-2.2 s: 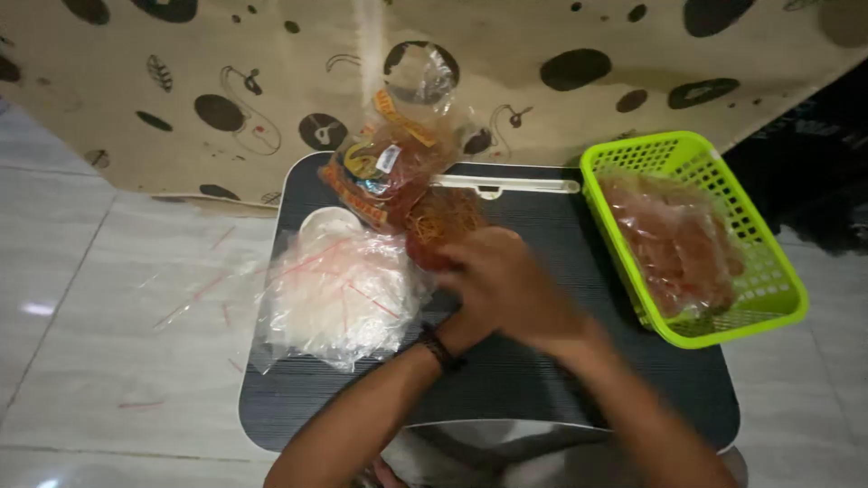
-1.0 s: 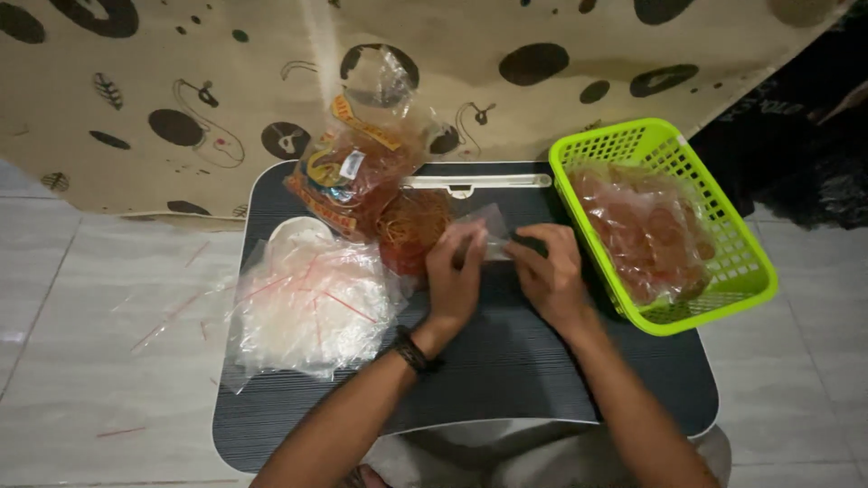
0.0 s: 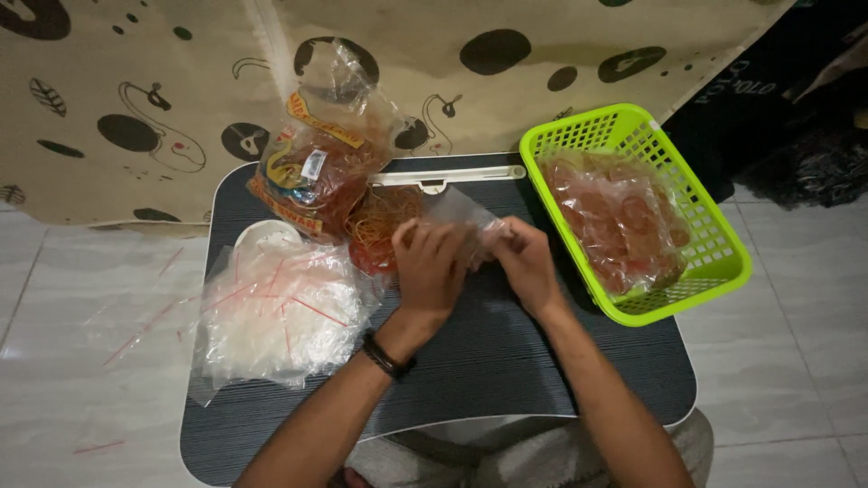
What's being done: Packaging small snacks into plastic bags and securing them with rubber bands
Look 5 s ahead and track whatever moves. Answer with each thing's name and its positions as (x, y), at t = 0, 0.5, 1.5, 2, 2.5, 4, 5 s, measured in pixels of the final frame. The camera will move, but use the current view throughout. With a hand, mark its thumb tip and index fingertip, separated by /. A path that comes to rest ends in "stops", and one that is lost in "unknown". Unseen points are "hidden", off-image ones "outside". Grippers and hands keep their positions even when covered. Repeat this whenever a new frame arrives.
small clear plastic bag: (465, 222) (481, 244) (458, 246) (459, 239) (457, 239) (403, 242) (405, 243)
left hand: (467, 247)/(468, 232) (482, 263)/(473, 213) (455, 248)/(447, 232) (464, 251)/(449, 220) (456, 259)/(451, 213) (427, 225)/(402, 215) (423, 229)/(406, 215)
right hand: (480, 239)/(477, 240) (472, 253)/(473, 230) (449, 280)/(447, 250) (472, 249)/(458, 250) (455, 264)/(447, 243) (410, 197)/(414, 188) (497, 278)/(494, 266)

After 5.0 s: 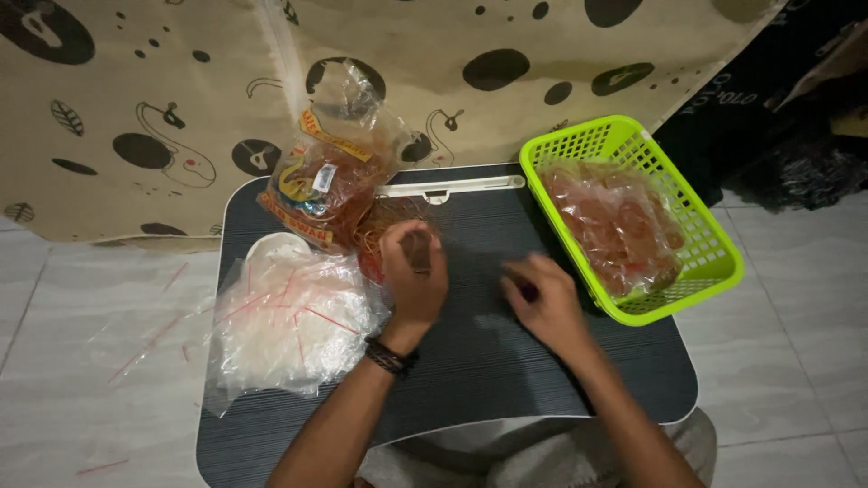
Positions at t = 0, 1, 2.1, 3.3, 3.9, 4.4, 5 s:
right hand: (505, 282)/(501, 270) (466, 226)/(459, 220) (504, 325)/(504, 325) (509, 320)/(512, 313) (452, 265)/(446, 263) (498, 281)/(496, 277) (465, 271)/(459, 255)

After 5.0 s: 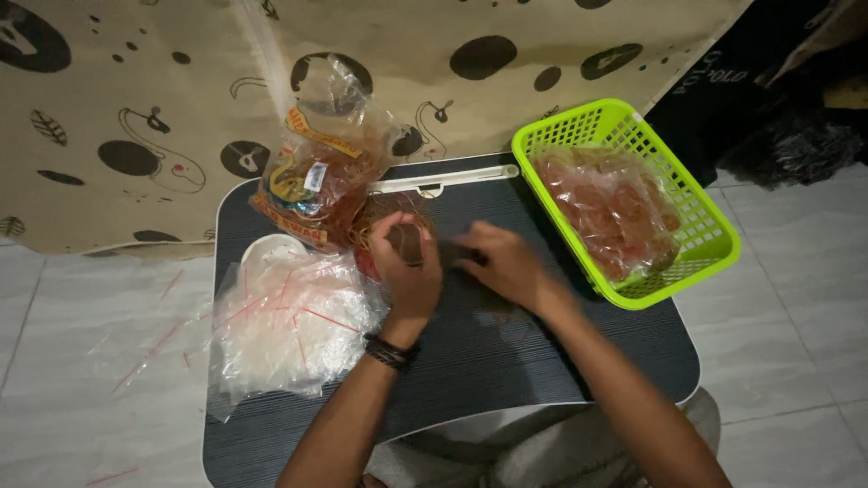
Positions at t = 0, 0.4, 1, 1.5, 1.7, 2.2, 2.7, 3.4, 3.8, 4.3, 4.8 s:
right hand: (461, 264)/(454, 249) (448, 251)/(449, 252) (453, 248)/(459, 243) (460, 225)/(456, 223) (494, 257)/(494, 251) (471, 283)/(469, 269) (439, 308)/(449, 300) (520, 314)/(514, 311) (462, 265)/(457, 252) (452, 258)/(452, 262) (519, 283)/(514, 283)

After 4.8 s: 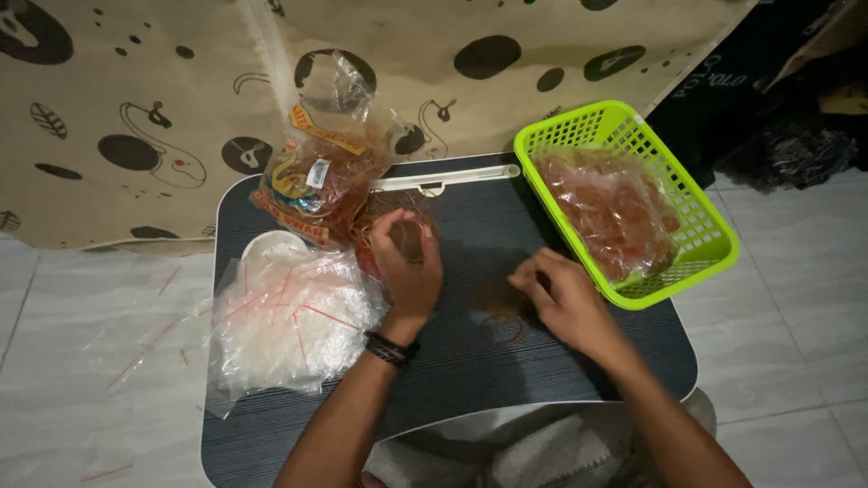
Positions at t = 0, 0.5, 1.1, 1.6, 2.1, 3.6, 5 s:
small clear plastic bag: (406, 240) (406, 239) (406, 239) (407, 240) (406, 239) (477, 245) (466, 249)
left hand: (424, 229)/(400, 210) (422, 229)/(399, 211) (422, 227)/(398, 210) (422, 228)/(400, 210) (421, 227)/(399, 209) (471, 264)/(480, 233) (475, 253)/(471, 218)
right hand: (521, 283)/(516, 282) (456, 278)/(455, 264) (470, 235)/(473, 238) (536, 306)/(526, 302) (449, 280)/(445, 275) (479, 293)/(465, 274) (487, 272)/(465, 240)

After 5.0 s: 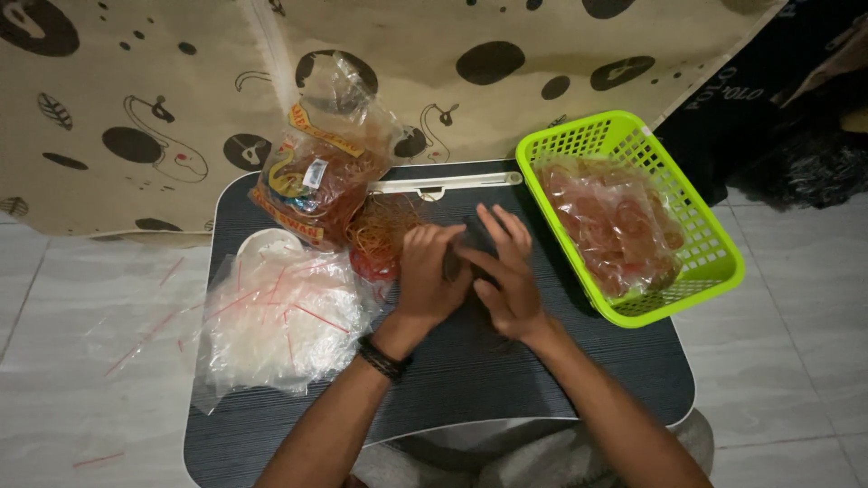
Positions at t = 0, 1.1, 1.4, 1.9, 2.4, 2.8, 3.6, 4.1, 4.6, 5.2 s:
small clear plastic bag: (458, 258) (478, 261) (476, 262) (438, 249) (434, 247) (430, 247) (448, 258) (454, 259) (475, 262) (420, 248)
small bunch of brown rubber bands: (493, 317) (493, 317) (493, 317) (493, 317) (493, 317) (486, 293) (475, 277) (467, 272) (444, 261) (421, 251)
left hand: (468, 262)/(465, 226) (463, 269)/(473, 234) (466, 267)/(474, 237) (465, 249)/(442, 221) (459, 241)/(440, 219) (454, 239)/(437, 217) (470, 257)/(455, 235) (467, 263)/(462, 234) (479, 277)/(482, 246) (445, 237)/(422, 216)
right hand: (475, 283)/(456, 249) (462, 266)/(469, 252) (457, 269)/(467, 252) (479, 288)/(474, 264) (472, 292)/(469, 291) (476, 273)/(476, 276) (479, 271)/(478, 269) (477, 281)/(468, 271) (472, 308)/(452, 280) (452, 267)/(457, 255)

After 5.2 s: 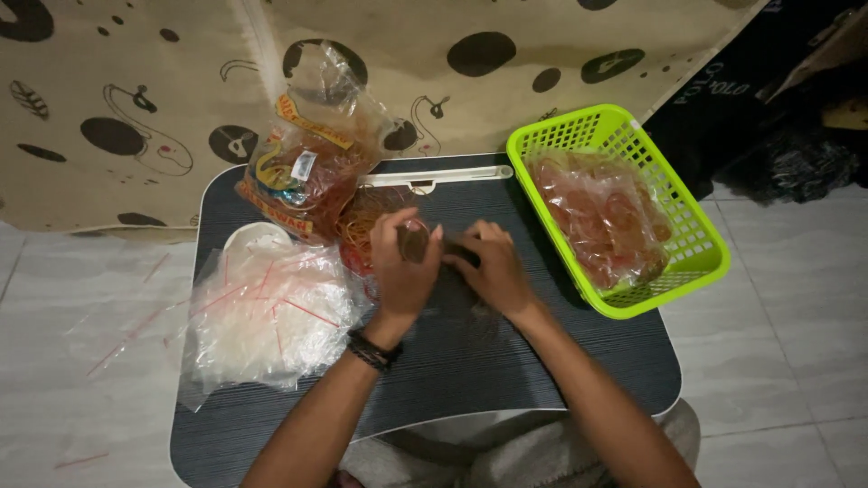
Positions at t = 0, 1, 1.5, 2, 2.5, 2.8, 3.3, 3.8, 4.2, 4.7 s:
small clear plastic bag: (412, 241) (442, 251) (458, 253) (446, 253) (455, 256) (456, 251) (417, 242) (417, 240) (419, 241) (442, 250)
small bunch of brown rubber bands: (414, 244) (440, 254) (443, 254) (445, 255) (435, 251) (428, 249) (417, 244) (417, 243) (418, 244) (441, 253)
left hand: (437, 230)/(414, 209) (456, 247)/(453, 224) (458, 256)/(462, 231) (463, 253)/(458, 222) (465, 263)/(463, 235) (466, 258)/(462, 227) (442, 232)/(419, 206) (441, 234)/(421, 207) (443, 236)/(420, 207) (461, 246)/(453, 217)
right hand: (444, 261)/(449, 249) (453, 275)/(447, 271) (433, 317)/(440, 275) (476, 288)/(465, 262) (464, 273)/(455, 252) (473, 281)/(451, 247) (470, 269)/(473, 267) (468, 293)/(473, 279) (481, 251)/(480, 248) (485, 253)/(486, 251)

